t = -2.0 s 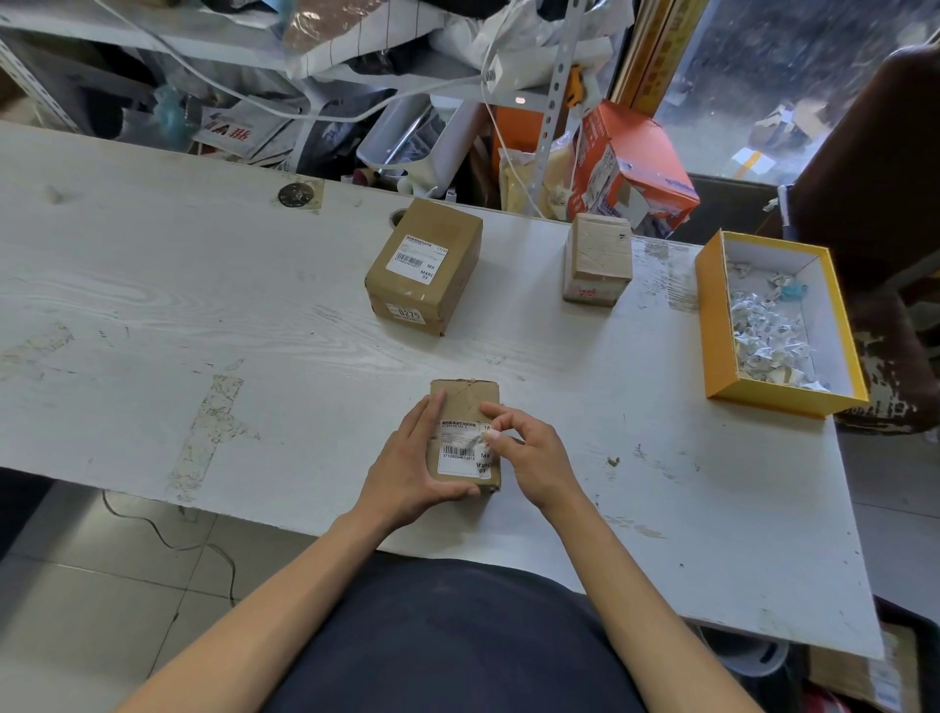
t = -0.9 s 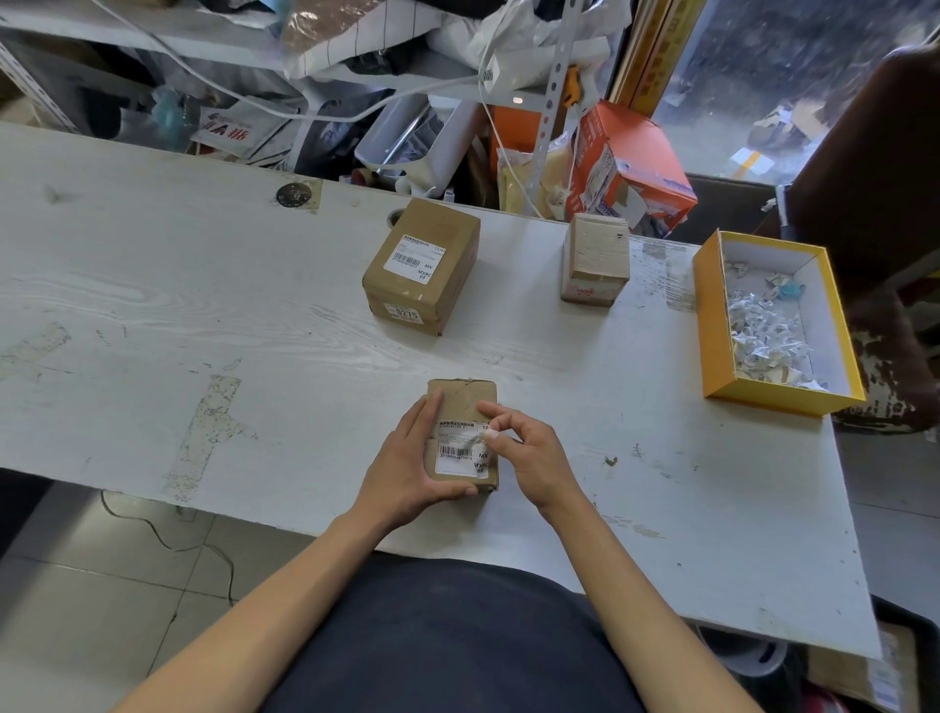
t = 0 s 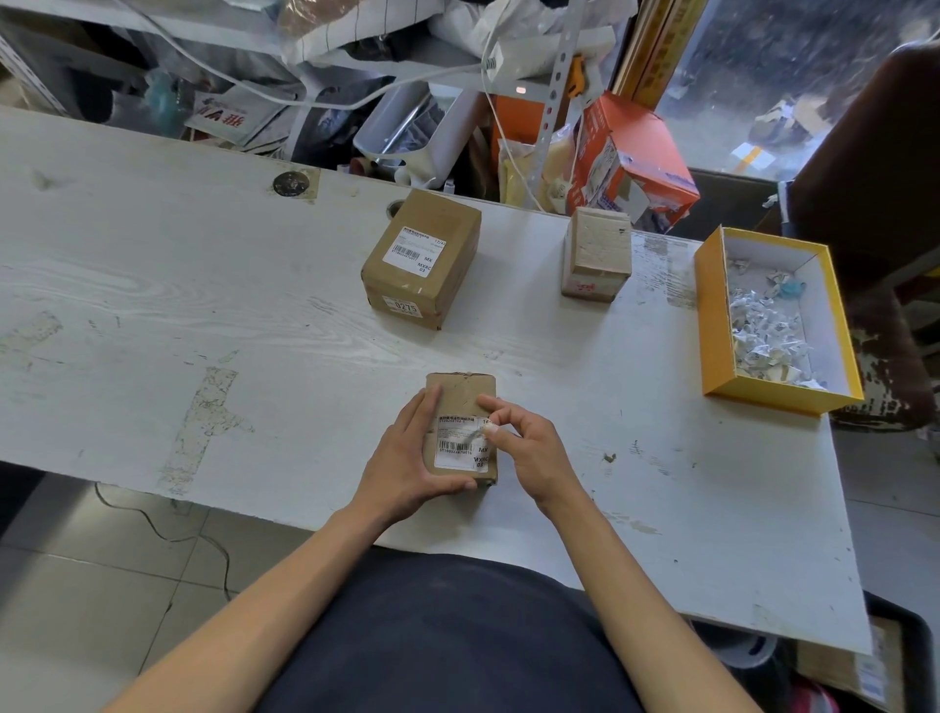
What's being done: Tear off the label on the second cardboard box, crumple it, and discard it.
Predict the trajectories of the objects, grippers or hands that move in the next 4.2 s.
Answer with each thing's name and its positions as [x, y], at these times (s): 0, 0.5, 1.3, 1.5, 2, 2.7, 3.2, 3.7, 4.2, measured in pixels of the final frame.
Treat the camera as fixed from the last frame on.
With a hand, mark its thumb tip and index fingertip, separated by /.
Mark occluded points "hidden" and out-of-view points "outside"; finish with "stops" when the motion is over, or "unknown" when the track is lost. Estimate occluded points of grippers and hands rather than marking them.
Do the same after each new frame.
white barcode label: [463, 444] [463, 443] [471, 426] [477, 412] [526, 337] [487, 312] [482, 310] [473, 333] [438, 347]
left hand: [478, 483]/[438, 379] [479, 482]/[438, 380] [476, 483]/[435, 380] [477, 483]/[435, 379] [463, 472]/[439, 370] [461, 370]/[457, 375] [463, 444]/[443, 382] [443, 356]/[432, 341] [415, 351]/[419, 345]
right hand: [487, 426]/[485, 435] [489, 427]/[487, 434] [497, 411]/[487, 417] [507, 402]/[496, 407] [515, 363]/[530, 339] [473, 373]/[491, 326] [461, 414]/[483, 332] [487, 334]/[490, 333] [455, 363]/[459, 361]

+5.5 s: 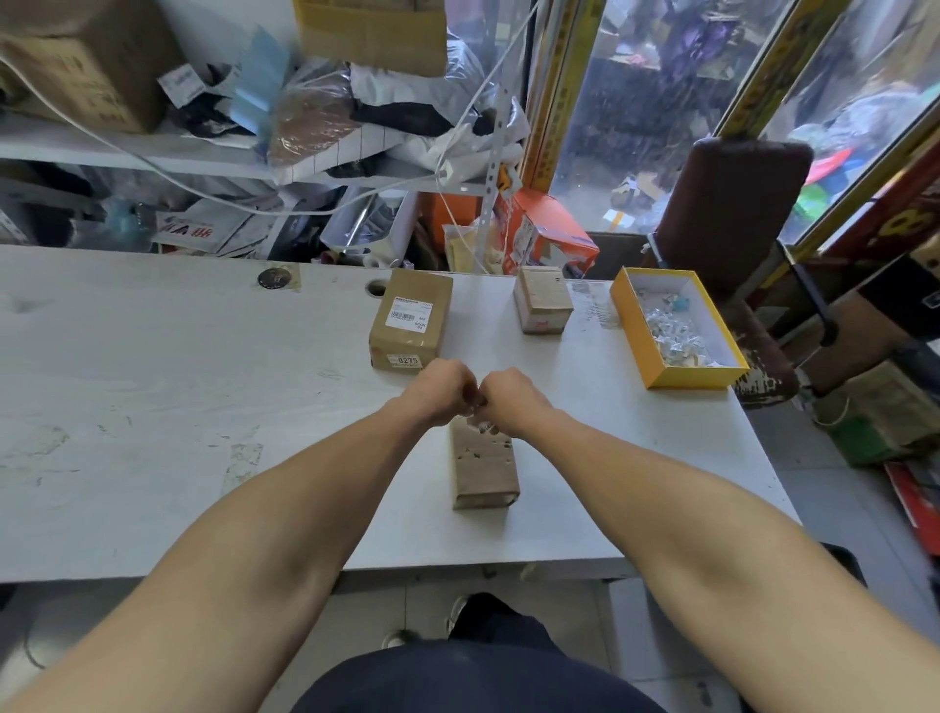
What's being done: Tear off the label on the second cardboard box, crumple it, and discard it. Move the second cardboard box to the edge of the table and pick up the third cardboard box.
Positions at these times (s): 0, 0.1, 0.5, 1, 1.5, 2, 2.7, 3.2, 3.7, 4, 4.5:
white barcode label: [479, 416] [480, 416] [468, 411] [495, 418] [565, 410] [663, 353] [696, 294] hidden hidden hidden hidden
left hand: [466, 410]/[471, 405] [470, 413]/[476, 406] [460, 405]/[460, 404] [491, 410]/[488, 407] [544, 410]/[555, 409] [664, 343]/[654, 347] [700, 297]/[687, 301] [683, 275]/[683, 281] [676, 301]/[656, 297] [594, 356]/[569, 334] [500, 479]/[469, 398]
right hand: [480, 416]/[483, 422] [482, 411]/[491, 416] [472, 417]/[475, 417] [501, 418]/[500, 426] [569, 417]/[566, 430] [688, 361]/[676, 350] [714, 284]/[708, 292] [721, 287]/[714, 292] [703, 297]/[692, 297] [619, 329]/[606, 329] [522, 438]/[513, 395]

